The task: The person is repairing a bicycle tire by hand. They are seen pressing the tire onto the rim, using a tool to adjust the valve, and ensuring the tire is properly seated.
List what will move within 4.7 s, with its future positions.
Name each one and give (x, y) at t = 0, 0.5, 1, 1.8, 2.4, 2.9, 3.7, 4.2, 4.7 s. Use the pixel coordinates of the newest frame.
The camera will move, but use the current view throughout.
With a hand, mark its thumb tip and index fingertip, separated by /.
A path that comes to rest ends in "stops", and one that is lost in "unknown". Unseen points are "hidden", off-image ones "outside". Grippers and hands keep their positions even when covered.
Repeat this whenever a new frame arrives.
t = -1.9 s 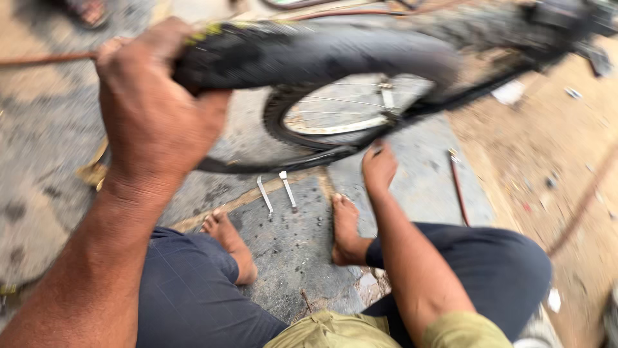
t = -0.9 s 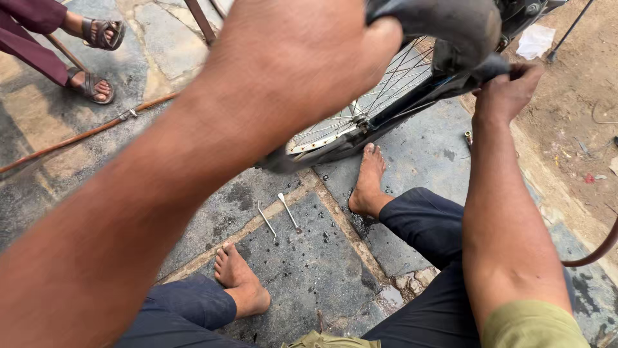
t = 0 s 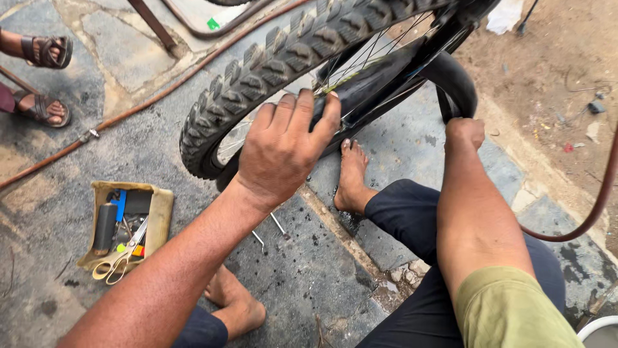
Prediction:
black rubber inner tube: (401, 68) (369, 82) (337, 109) (359, 106) (359, 105) (353, 107) (282, 102) (346, 117) (358, 100)
bicycle wheel with knobby tire: (314, 77) (314, 77) (314, 77) (314, 93) (327, 81) (312, 121) (303, 125) (328, 139) (334, 133)
left hand: (320, 122)/(333, 92) (299, 125)/(321, 95) (253, 178)/(238, 161) (282, 97)/(291, 90) (298, 109)/(306, 95) (286, 117)/(300, 102) (236, 120)/(267, 98) (304, 117)/(330, 98) (340, 98)/(353, 83)
right hand: (464, 119)/(485, 124) (459, 109)/(453, 108) (402, 124)/(404, 135) (277, 179)/(272, 159) (216, 204)/(217, 184) (221, 204)/(214, 192) (226, 212)/(222, 192) (193, 179)/(195, 171) (202, 165)/(203, 156)

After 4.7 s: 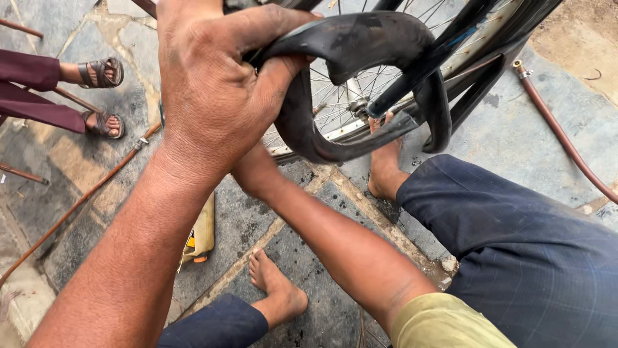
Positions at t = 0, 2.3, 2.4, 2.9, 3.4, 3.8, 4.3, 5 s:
black rubber inner tube: (367, 41) (366, 58) (361, 53) (350, 65) (347, 70) (346, 77) (347, 85) (343, 107)
bicycle wheel with knobby tire: (352, 92) (352, 93) (353, 91) (350, 95) (346, 98) (341, 50) (346, 47) (359, 53)
left hand: (291, 59)/(297, 32) (256, 75)/(273, 56) (242, 91)/(255, 71) (249, 95)/(256, 69) (254, 91)/(258, 70) (253, 97)/(259, 80) (256, 89)/(251, 67) (252, 126)/(248, 119)
right hand: (226, 155)/(226, 145) (251, 183)/(254, 160) (243, 178)/(247, 161) (279, 154)/(284, 153) (279, 165)/(284, 154) (318, 150)/(324, 163) (328, 157)/(327, 169) (359, 143)/(367, 139)

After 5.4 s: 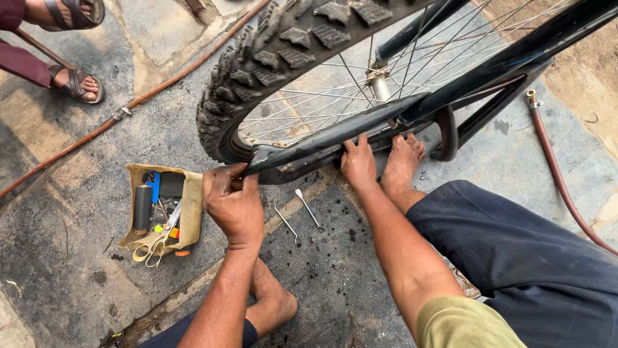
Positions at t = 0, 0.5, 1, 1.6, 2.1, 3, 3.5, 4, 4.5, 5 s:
black rubber inner tube: (338, 133) (339, 125) (341, 127) (340, 124) (342, 130) (330, 137) (325, 139) (330, 131) stops
bicycle wheel with knobby tire: (372, 72) (373, 74) (366, 83) (366, 84) (375, 83) (367, 88) (365, 92) (371, 87) (367, 91) (367, 90)
left hand: (254, 173)/(246, 168) (269, 173)/(251, 172) (269, 178)/(279, 161) (245, 180)/(249, 157) (267, 182)/(260, 166) (240, 204)/(234, 186) (242, 208)/(243, 186) (267, 167)/(233, 164) (254, 161)/(244, 166) (258, 159)/(244, 167)
right hand: (349, 153)/(347, 140) (313, 167)/(315, 149) (313, 165)/(313, 156) (315, 168)/(313, 158) (313, 163)/(304, 153) (257, 181)/(266, 166) (259, 171)/(260, 165) (268, 166)/(263, 156) (268, 167)/(267, 159) (268, 166)/(270, 160)

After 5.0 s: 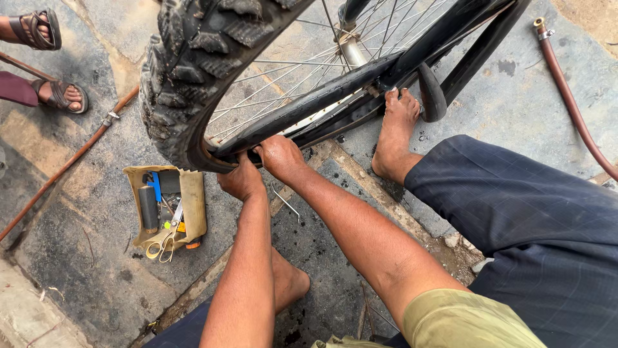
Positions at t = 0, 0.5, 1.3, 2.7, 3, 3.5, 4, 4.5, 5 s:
black rubber inner tube: (309, 104) (310, 105) (323, 95) (318, 90) (318, 90) (329, 96) (329, 89) (313, 100) (314, 98)
bicycle wheel with knobby tire: (343, 48) (344, 49) (349, 42) (328, 42) (328, 42) (342, 41) (341, 37) (327, 49) (331, 49)
left hand: (243, 143)/(233, 153) (244, 146)/(235, 150) (257, 176)/(229, 159) (269, 191)/(269, 190) (252, 178)/(257, 178) (218, 123)/(245, 122) (218, 132)/(232, 128) (242, 157)/(221, 158) (241, 167)/(223, 160)
right hand: (255, 148)/(256, 142) (254, 149)/(257, 144) (259, 140)/(271, 142) (268, 199)/(257, 192) (262, 168)/(260, 165) (259, 141)/(263, 144) (259, 139)/(264, 138) (252, 143)/(251, 139) (256, 135)/(260, 140)

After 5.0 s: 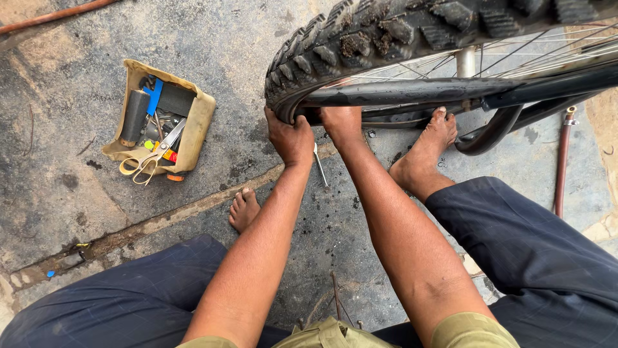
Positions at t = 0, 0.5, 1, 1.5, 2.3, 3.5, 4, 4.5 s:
black rubber inner tube: (406, 92) (400, 99) (413, 95) (414, 86) (420, 95) (530, 42) outside outside
bicycle wheel with knobby tire: (459, 58) (463, 64) (471, 58) (479, 43) (485, 47) (574, 57) (538, 55) (495, 46)
left hand: (298, 120)/(280, 103) (301, 107)/(285, 103) (301, 108)/(289, 105) (306, 103)/(288, 96) (310, 106)/(293, 98) (444, 38)/outside (450, 28)/outside (391, 146)/(413, 127)
right hand: (324, 96)/(321, 101) (333, 114)/(332, 117) (333, 115)/(331, 116) (326, 110)/(318, 109) (332, 111)/(328, 113) (501, 119)/(522, 128) outside outside

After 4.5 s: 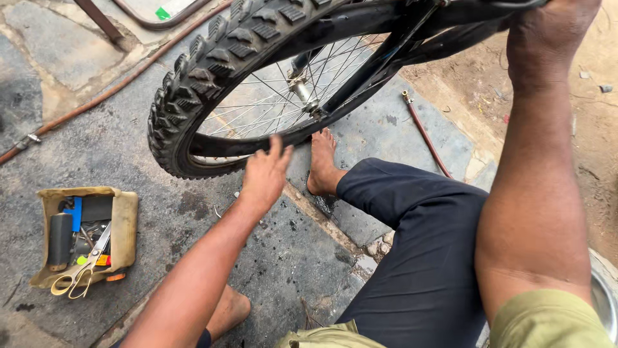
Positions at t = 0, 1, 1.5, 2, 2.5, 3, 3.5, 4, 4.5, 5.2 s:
black rubber inner tube: (396, 19) (342, 53) (347, 57) (341, 64) (330, 74) (325, 82) (323, 85) (313, 85) (307, 95) (357, 65)
bicycle wheel with knobby tire: (299, 85) (291, 92) (298, 81) (300, 79) (290, 83) (269, 94) (268, 98) (257, 96) (252, 101) (261, 90)
left hand: (277, 170)/(285, 151) (184, 185)/(225, 155) (207, 174)/(213, 150) (200, 176)/(216, 150) (185, 174)/(184, 150) (202, 181)/(201, 171) (201, 179)/(195, 174) (194, 187)/(188, 174) (208, 195)/(208, 183) (170, 138)/(137, 130)
right hand: outside (213, 191)/(234, 155) (218, 182)/(226, 164) (206, 191)/(208, 181) (191, 189)/(194, 184) (233, 181)/(243, 144) (234, 180)/(234, 144) (226, 181)/(217, 167) (216, 186)/(206, 167) (184, 191)/(184, 179)

